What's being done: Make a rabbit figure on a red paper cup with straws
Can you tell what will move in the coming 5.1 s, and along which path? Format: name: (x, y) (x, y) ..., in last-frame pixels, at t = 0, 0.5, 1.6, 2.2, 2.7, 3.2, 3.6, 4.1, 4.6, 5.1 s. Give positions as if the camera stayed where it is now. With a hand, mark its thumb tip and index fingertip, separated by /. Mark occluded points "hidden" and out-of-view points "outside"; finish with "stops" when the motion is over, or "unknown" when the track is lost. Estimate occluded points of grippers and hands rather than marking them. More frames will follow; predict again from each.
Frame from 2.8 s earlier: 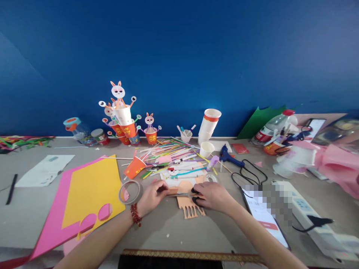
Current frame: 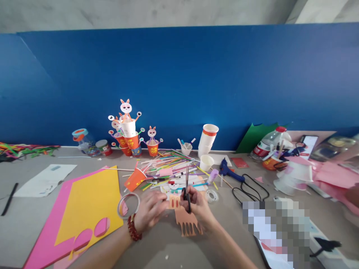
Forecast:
black-handled scissors: (187, 193) (188, 191) (176, 207) stops
small peach paper piece with drawn ears: (174, 203) (173, 195) (166, 189) stops
left hand: (164, 207)/(170, 204) (172, 198)/(170, 204) (167, 194)/(170, 196) (166, 195)/(170, 195) (166, 195)/(170, 197) (165, 195)/(169, 198) (165, 195)/(169, 199) (165, 194)/(168, 199) (164, 194)/(166, 199) (162, 193)/(164, 198)
right hand: (180, 203)/(186, 196) (180, 196)/(186, 197) (174, 212)/(175, 217) (173, 211)/(174, 218) (173, 211)/(175, 218) (173, 211)/(175, 217) (173, 210)/(175, 217) (174, 211)/(176, 218) (174, 210)/(176, 218) (174, 211)/(179, 217)

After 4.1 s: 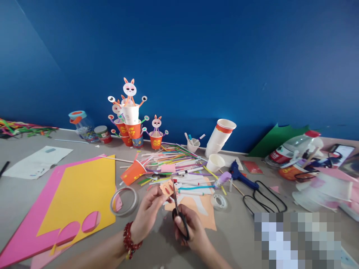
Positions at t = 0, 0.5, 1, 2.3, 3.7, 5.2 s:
black-handled scissors: (177, 211) (178, 210) (178, 211) (179, 210) (181, 210) (201, 206)
small peach paper piece with drawn ears: (167, 189) (167, 189) (166, 188) (165, 187) (163, 186) (182, 201)
left hand: (166, 194)/(170, 200) (165, 193)/(167, 200) (163, 192)/(165, 198) (162, 190)/(160, 198) (157, 186)/(158, 194) (180, 206)/(178, 208)
right hand: (175, 215)/(176, 222) (176, 215)/(177, 222) (176, 216)/(179, 222) (177, 216)/(182, 222) (178, 216)/(185, 222) (186, 206)/(191, 203)

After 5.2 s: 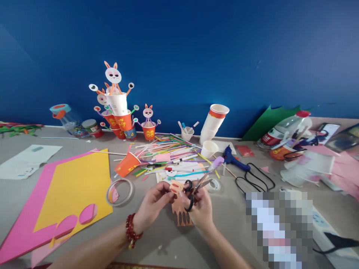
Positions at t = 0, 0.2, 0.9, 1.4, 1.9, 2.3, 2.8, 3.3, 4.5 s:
black-handled scissors: (195, 191) (194, 190) (173, 197) (173, 197) (173, 198) (173, 198) (175, 197) stops
small peach paper piece with drawn ears: (176, 188) (177, 187) (163, 177) stops
left hand: (175, 192)/(173, 194) (175, 192)/(174, 195) (162, 180)/(160, 185) (163, 182)/(160, 186) (163, 182)/(159, 186) (164, 182)/(159, 186) (163, 182)/(159, 186) stops
right hand: (181, 192)/(185, 188) (180, 191)/(185, 188) (169, 206)/(174, 206) (169, 207)/(175, 206) (168, 206)/(176, 207) (168, 205)/(177, 207) (169, 206)/(180, 206) (170, 207)/(184, 205) (172, 207)/(187, 203)

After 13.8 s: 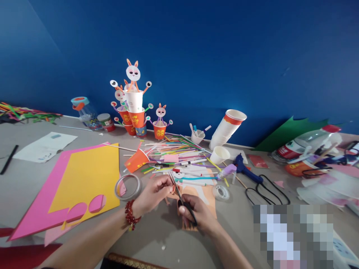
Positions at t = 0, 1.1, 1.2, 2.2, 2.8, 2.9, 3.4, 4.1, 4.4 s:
black-handled scissors: (181, 199) (214, 185) (214, 185) (199, 186) (196, 186) (195, 188) (198, 190) (179, 200) (178, 200)
small peach paper piece with drawn ears: hidden (189, 197) hidden hidden (174, 184) (174, 182) (181, 195) (172, 182) (171, 182)
left hand: (175, 186)/(170, 193) (185, 196)/(185, 199) (186, 198)/(189, 200) (175, 188)/(175, 187) (172, 180)/(172, 186) (172, 178)/(173, 182) (180, 189)/(181, 186) (174, 184)/(174, 186) (174, 184)/(173, 187)
right hand: (179, 207)/(183, 212) (210, 183)/(205, 194) (210, 184)/(204, 194) (195, 185)/(196, 194) (187, 189)/(194, 194) (184, 192)/(191, 191) (186, 196)/(190, 192) (174, 208)/(179, 209) (174, 207)/(180, 210)

